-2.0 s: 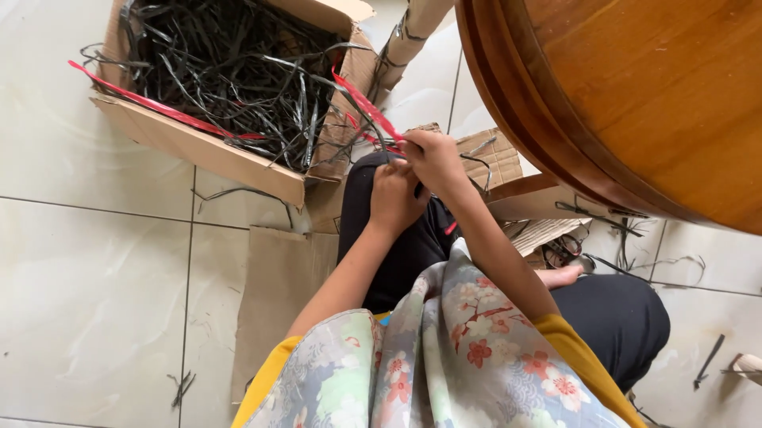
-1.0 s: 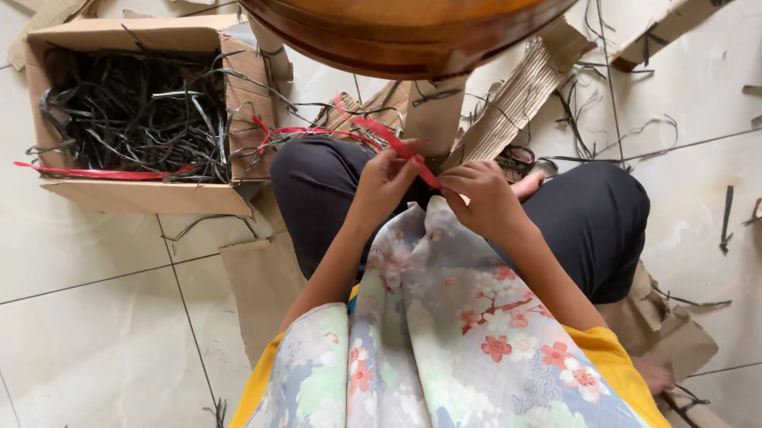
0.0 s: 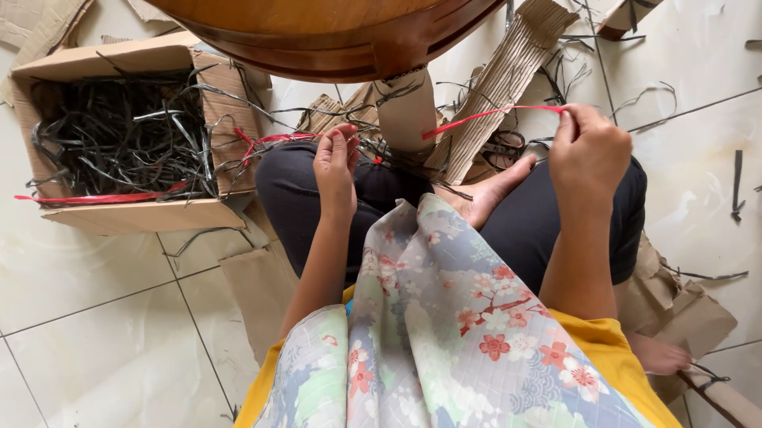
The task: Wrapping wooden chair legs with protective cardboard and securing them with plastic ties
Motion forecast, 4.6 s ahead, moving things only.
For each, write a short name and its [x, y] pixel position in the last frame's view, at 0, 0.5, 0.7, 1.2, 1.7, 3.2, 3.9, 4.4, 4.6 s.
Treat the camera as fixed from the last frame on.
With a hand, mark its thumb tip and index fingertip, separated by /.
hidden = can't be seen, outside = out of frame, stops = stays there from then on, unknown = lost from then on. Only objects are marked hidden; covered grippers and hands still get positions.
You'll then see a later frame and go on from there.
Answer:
red plastic strip: [506, 108] [552, 79] [479, 73] [425, 48] [371, 115] [378, 122] [388, 129] [392, 131] [395, 126]
left hand: [338, 134]/[349, 128] [344, 128]/[350, 119] [337, 102]/[331, 78] [370, 99]/[370, 88] [376, 144]/[371, 140] [391, 136]/[393, 129] [393, 136]/[381, 116] [293, 221]/[286, 214] [297, 244]/[298, 232]
right hand: [569, 117]/[567, 110] [594, 103]/[590, 89] [503, 76]/[497, 63] [430, 50]/[417, 48] [435, 120]/[436, 113] [402, 134]/[394, 128] [400, 126]/[401, 133] [399, 133]/[394, 135] [405, 127]/[401, 129]

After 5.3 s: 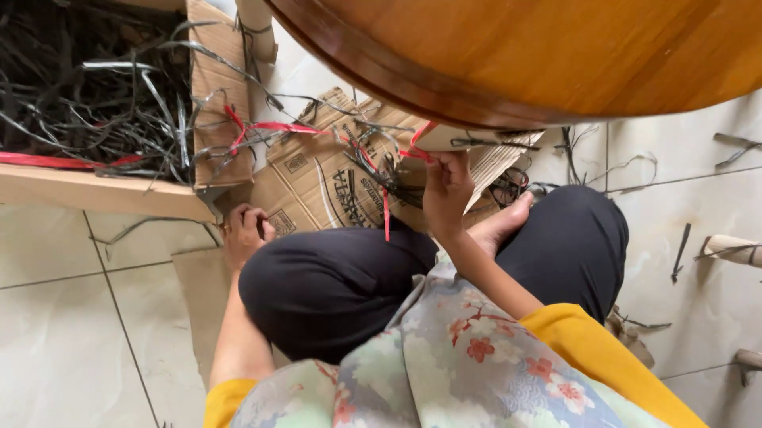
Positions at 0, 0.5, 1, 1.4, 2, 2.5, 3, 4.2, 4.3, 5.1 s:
red plastic strip: [414, 150] [408, 156] [386, 147] [400, 145] [404, 144] [402, 146] [398, 139] [405, 153] [412, 151] [400, 144]
left hand: [270, 226]/[263, 218] [321, 198]/[322, 180] [372, 152]/[380, 157] [354, 146]/[368, 160] [362, 147]/[380, 165] [372, 140]/[380, 145] [370, 142]/[384, 146] [393, 165]/[404, 159] [395, 161]/[395, 156] [393, 150]/[391, 148]
right hand: [433, 156]/[430, 160] [419, 164]/[415, 169] [389, 159]/[385, 155] [435, 135]/[426, 145] [421, 148]/[417, 152] [420, 188]/[408, 185] [427, 164]/[425, 167] [413, 159]/[411, 157] [425, 158]/[419, 156] [415, 157]/[404, 153]

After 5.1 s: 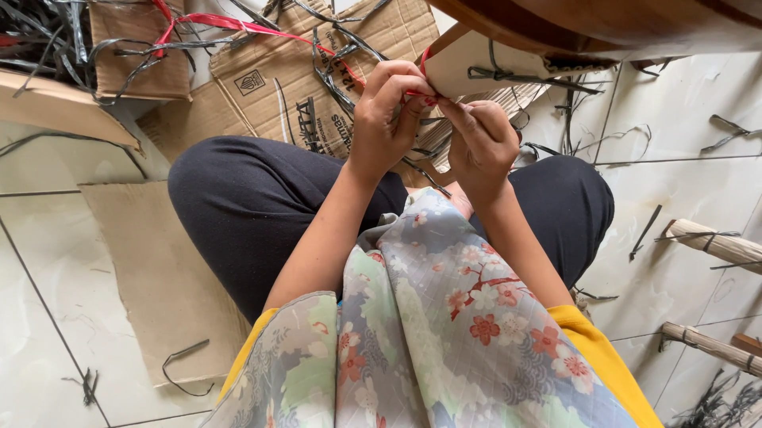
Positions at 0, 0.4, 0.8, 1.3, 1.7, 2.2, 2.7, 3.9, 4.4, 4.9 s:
red plastic strip: [427, 87] [425, 87] [424, 87] [431, 88] [434, 85] [434, 87] [450, 68] stops
tangle of black and red plastic ties: [332, 53] [332, 53] [332, 53] [332, 53] [332, 53] [332, 53] [332, 53] [347, 58] [347, 49] [366, 40]
black plastic tie: hidden hidden hidden hidden hidden hidden hidden hidden [510, 112] [487, 120]
left hand: [428, 94]/[430, 91] [426, 91]/[426, 82] [419, 109]/[404, 69] [424, 103]/[392, 49] [426, 101]/[395, 72] [427, 95]/[390, 92] [347, 105]/[344, 83] [374, 107]/[368, 104] [448, 147]/[449, 120] [470, 147]/[465, 129]
right hand: [449, 110]/[443, 101] [441, 108]/[434, 102] [437, 103]/[432, 96] [434, 103]/[435, 98] [441, 106]/[443, 97] [462, 98]/[465, 103] [425, 142]/[426, 130] [461, 114]/[461, 113] [554, 103]/[536, 106] [509, 108]/[502, 117]

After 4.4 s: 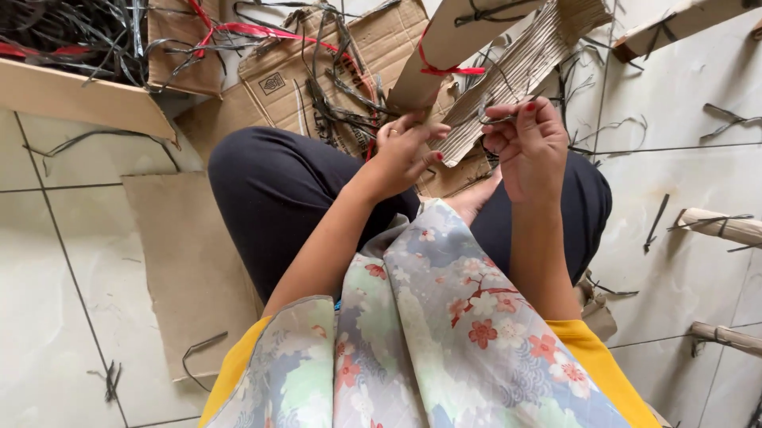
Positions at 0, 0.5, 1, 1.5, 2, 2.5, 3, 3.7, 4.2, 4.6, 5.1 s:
tangle of black and red plastic ties: [337, 69] [351, 60] [308, 45] [286, 50] stops
black plastic tie: [498, 118] [478, 127] [464, 143] [441, 136] [513, 99] [485, 101] [439, 130] [531, 139] [485, 89] [460, 103] [433, 108]
left hand: [443, 155]/[444, 129] [464, 153]/[459, 137] [371, 130]/[324, 100] [395, 138]/[404, 127] [359, 105]/[361, 81] [386, 86]/[393, 61] [435, 120]/[440, 127] [377, 87]/[385, 86] [367, 74]/[365, 60] [391, 70]/[399, 54] [373, 77]/[380, 75]
right hand: [537, 106]/[522, 110] [497, 114]/[491, 123] [457, 139]/[460, 132] [459, 142]/[444, 129] [520, 100]/[519, 101] [487, 84]/[486, 81] [437, 135]/[441, 127] [534, 132]/[530, 130] [485, 80]/[481, 85] [448, 90]/[457, 96] [441, 102]/[441, 97]

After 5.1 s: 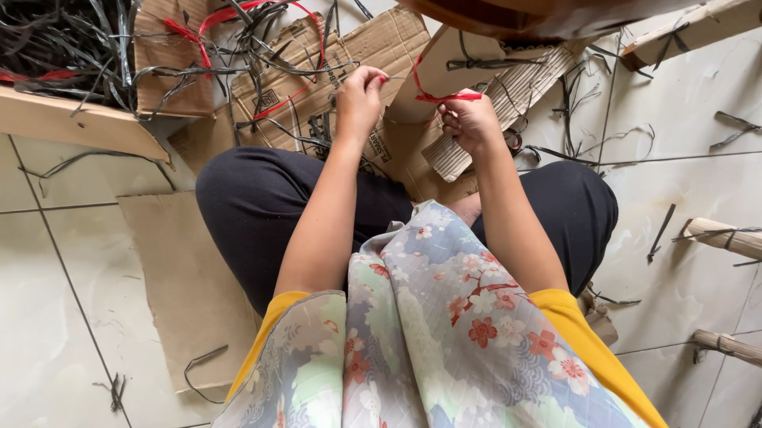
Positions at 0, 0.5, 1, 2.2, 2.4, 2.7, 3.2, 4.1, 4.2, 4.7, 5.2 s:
black plastic tie: [438, 109] [439, 108] [437, 94] [422, 91] [415, 96] [415, 96] [417, 105] [419, 102] [419, 101] [426, 99] [432, 93]
left hand: [379, 78]/[385, 77] [362, 122]/[367, 131] [425, 102]/[437, 101] [411, 92]/[416, 80] [405, 87]/[404, 82] [408, 91]/[403, 91] [409, 115]/[413, 118] [392, 81]/[392, 83] [391, 80]/[391, 82] [383, 81]/[386, 79] [415, 90]/[421, 92]
right hand: [446, 103]/[446, 98] [442, 111]/[441, 106] [427, 126]/[429, 126] [427, 105]/[420, 96] [424, 104]/[420, 95] [424, 101]/[418, 95] [425, 119]/[421, 113] [426, 126]/[425, 117] [432, 124]/[429, 119] [449, 108]/[449, 111] [463, 90]/[462, 90]

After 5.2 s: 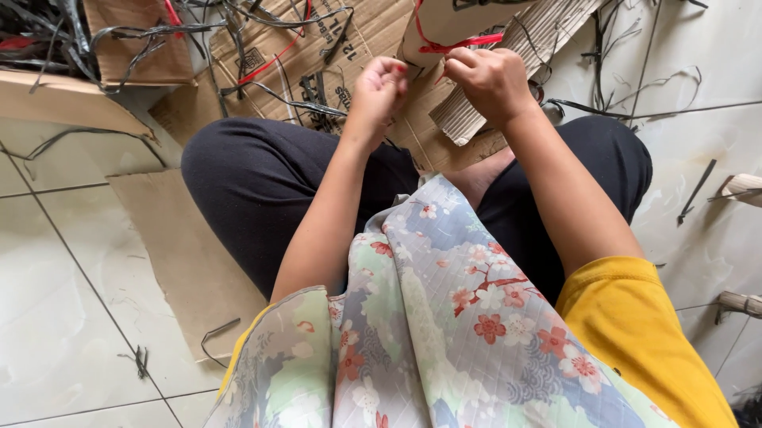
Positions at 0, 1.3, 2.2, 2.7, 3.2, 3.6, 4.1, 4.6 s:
left hand: [400, 66]/[408, 67] [418, 86]/[418, 74] [408, 83]/[412, 78] [411, 84]/[416, 84] [418, 82]/[412, 73] [410, 82]/[412, 76] [395, 76]/[395, 70] [394, 77]/[392, 74]
right hand: [454, 64]/[453, 64] [440, 78]/[440, 70] [423, 87]/[426, 81] [426, 78]/[423, 69] [426, 78]/[434, 61] [428, 84]/[434, 65] [449, 70]/[441, 60] [457, 63]/[443, 51]

